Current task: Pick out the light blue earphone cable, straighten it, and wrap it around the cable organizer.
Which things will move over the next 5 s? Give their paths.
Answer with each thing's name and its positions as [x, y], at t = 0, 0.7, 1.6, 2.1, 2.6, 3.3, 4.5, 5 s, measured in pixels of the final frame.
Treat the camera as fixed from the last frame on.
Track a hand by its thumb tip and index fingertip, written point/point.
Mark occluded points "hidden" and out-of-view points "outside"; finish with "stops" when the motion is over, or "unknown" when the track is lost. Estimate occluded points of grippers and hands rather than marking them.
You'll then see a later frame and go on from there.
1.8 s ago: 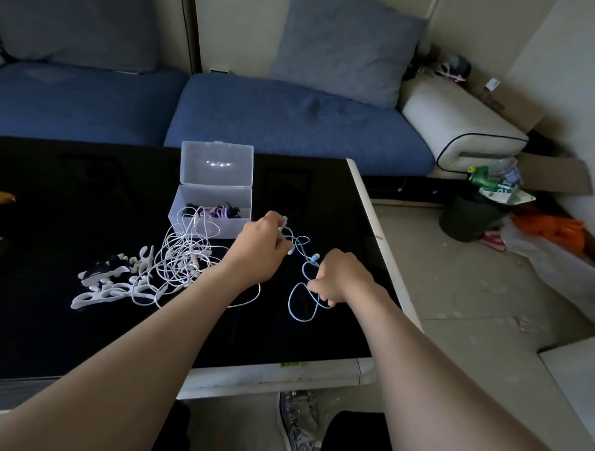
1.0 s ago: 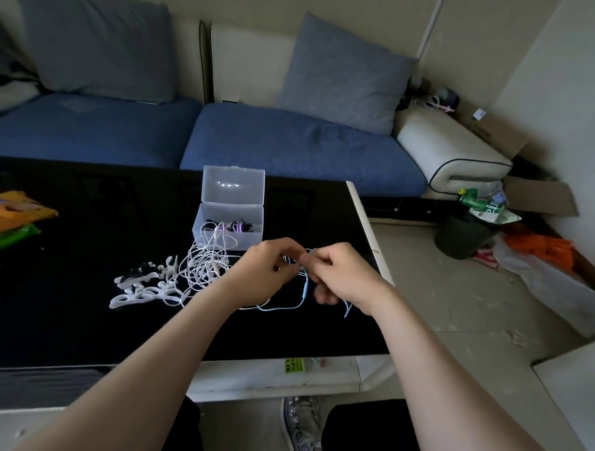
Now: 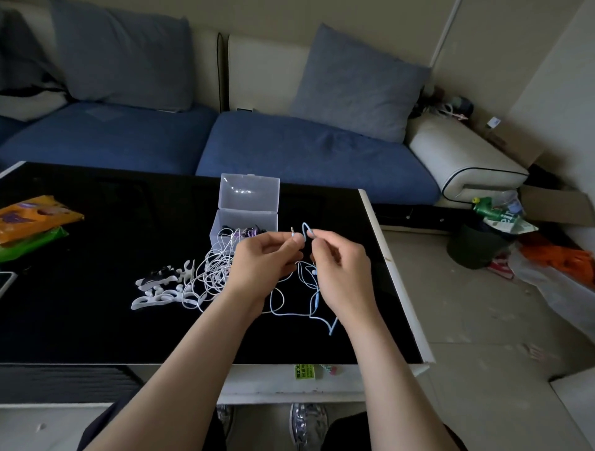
light blue earphones: [311, 279] [309, 269] [303, 264] [301, 264] [300, 271] [280, 268] [295, 273] [310, 264]
left hand: [298, 237]/[298, 240] [294, 221]/[299, 223] [272, 208]/[275, 215] [278, 220]/[278, 226] [284, 216]/[282, 232] [267, 210]/[276, 226] [273, 230]/[280, 228] [294, 226]/[311, 230]
right hand: [319, 242]/[308, 231] [299, 225]/[295, 220] [296, 222]/[292, 220] [296, 219]/[291, 219] [285, 221]/[277, 224] [275, 255]/[274, 267] [290, 234]/[288, 248] [321, 218]/[310, 229]

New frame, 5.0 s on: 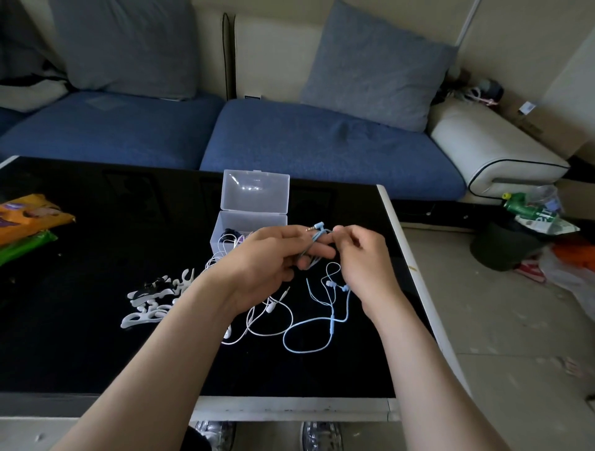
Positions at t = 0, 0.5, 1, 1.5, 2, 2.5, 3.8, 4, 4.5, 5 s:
light blue earphones: [325, 284] [313, 286] [327, 274] [291, 233] [321, 254] [297, 239] [289, 226] [290, 233] [315, 250] [284, 222]
left hand: [306, 239]/[327, 243] [290, 238]/[303, 221] [293, 263]/[336, 246] [281, 247]/[303, 219] [287, 262]/[333, 242] [284, 242]/[310, 206] [277, 237]/[300, 207] [287, 251]/[303, 240] [306, 238]/[320, 254] [283, 223]/[293, 222]
right hand: [340, 227]/[325, 240] [300, 250]/[295, 271] [341, 224]/[327, 241] [298, 257]/[292, 279] [342, 217]/[332, 242] [301, 252]/[295, 279] [297, 259]/[291, 270] [296, 253]/[295, 272] [335, 216]/[328, 245] [298, 252]/[291, 262]

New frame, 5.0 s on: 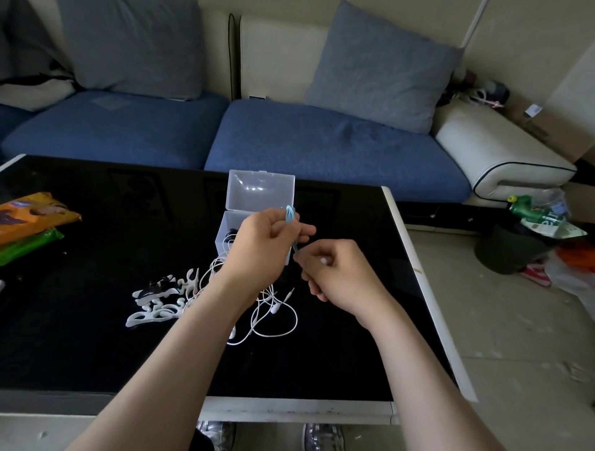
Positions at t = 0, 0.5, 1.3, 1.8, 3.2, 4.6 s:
light blue earphones: [291, 223] [293, 249] [199, 236] [202, 257] hidden [266, 218]
black cable organizer clip: [156, 285] [156, 285] [156, 285] [156, 285] [175, 281] [285, 230]
tangled white earphones: [258, 299] [258, 299] [200, 294] [250, 301] [300, 298] [300, 298]
left hand: [290, 224]/[300, 223] [282, 273]/[299, 267] [204, 247]/[205, 255] [198, 267]/[189, 272] [135, 284]/[131, 272] [260, 217]/[276, 219]
right hand: [304, 254]/[297, 264] [284, 257]/[293, 246] [200, 324]/[206, 270] [283, 296]/[274, 281] [168, 310]/[153, 283] [275, 237]/[274, 213]

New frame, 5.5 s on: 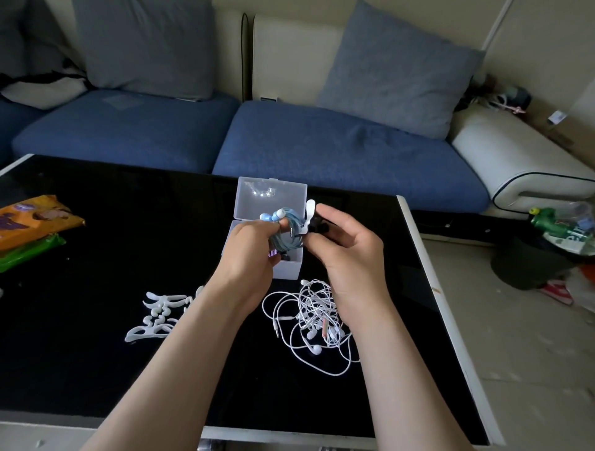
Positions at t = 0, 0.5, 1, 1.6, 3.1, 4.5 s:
light blue earphones: [286, 231] [283, 233] [280, 235] [282, 225] [285, 228] [293, 240]
black cable organizer clip: [315, 226] [321, 222] [314, 237] [299, 244] [303, 251] [293, 241]
left hand: [279, 227]/[291, 224] [272, 231]/[286, 230] [271, 234]/[287, 233] [275, 225]/[281, 232] [282, 227]/[288, 236] [276, 233]/[293, 248]
right hand: [302, 238]/[314, 205] [312, 231]/[318, 199] [295, 238]/[305, 213] [290, 246]/[281, 220] [289, 245]/[286, 228] [282, 252]/[286, 218]

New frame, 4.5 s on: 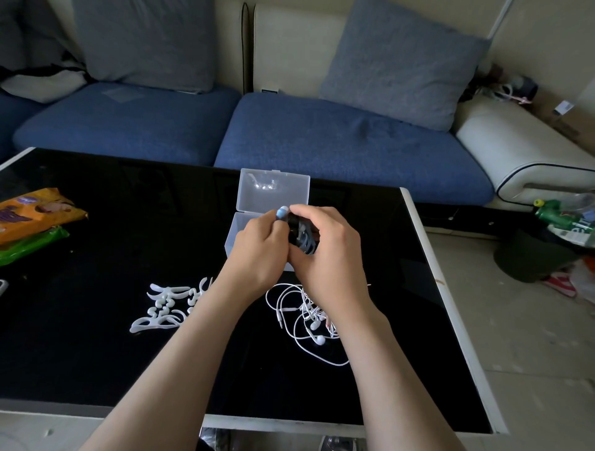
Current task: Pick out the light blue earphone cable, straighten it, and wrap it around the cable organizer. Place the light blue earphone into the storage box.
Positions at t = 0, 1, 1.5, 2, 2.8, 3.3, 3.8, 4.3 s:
light blue earphones: [297, 231] [300, 234] [299, 239] [291, 226] [285, 224] [270, 215] [261, 212] [303, 221]
black cable organizer clip: [297, 231] [295, 232] [288, 236] [290, 223] [282, 216] [269, 203] [260, 205] [299, 217]
left hand: [280, 223]/[297, 238] [281, 211]/[299, 210] [278, 221]/[286, 240] [287, 239]/[292, 206] [284, 228]/[287, 195] [274, 209]/[266, 187] [266, 211]/[260, 193] [221, 239]/[239, 222]
right hand: [286, 243]/[289, 208] [280, 242]/[290, 204] [277, 249]/[285, 211] [289, 217]/[304, 209] [302, 213]/[292, 213] [282, 223]/[280, 215] [269, 211]/[266, 202] [308, 214]/[308, 202]

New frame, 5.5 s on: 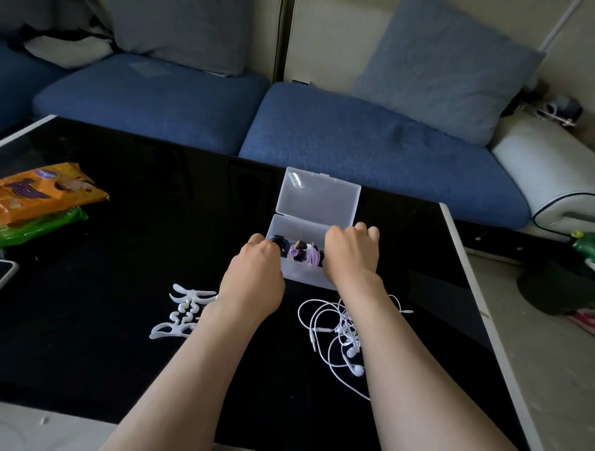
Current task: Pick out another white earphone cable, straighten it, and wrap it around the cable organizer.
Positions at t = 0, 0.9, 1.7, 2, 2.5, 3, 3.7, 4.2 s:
tangled white earphones: [343, 335] [343, 335] [366, 337] [361, 339] [348, 333] [348, 338] [340, 342] [338, 334]
left hand: [268, 267]/[269, 255] [308, 320]/[330, 300] [347, 352]/[370, 294] [352, 329]/[367, 308] [287, 295]/[309, 281] [291, 298]/[299, 281] [344, 277]/[344, 291] [322, 268]/[316, 269]
right hand: [341, 252]/[334, 249] [389, 336]/[391, 321] [386, 345]/[378, 341] [380, 323]/[369, 327] [430, 271]/[418, 265] [419, 259]/[443, 273] [400, 330]/[378, 311] [386, 325]/[383, 335]

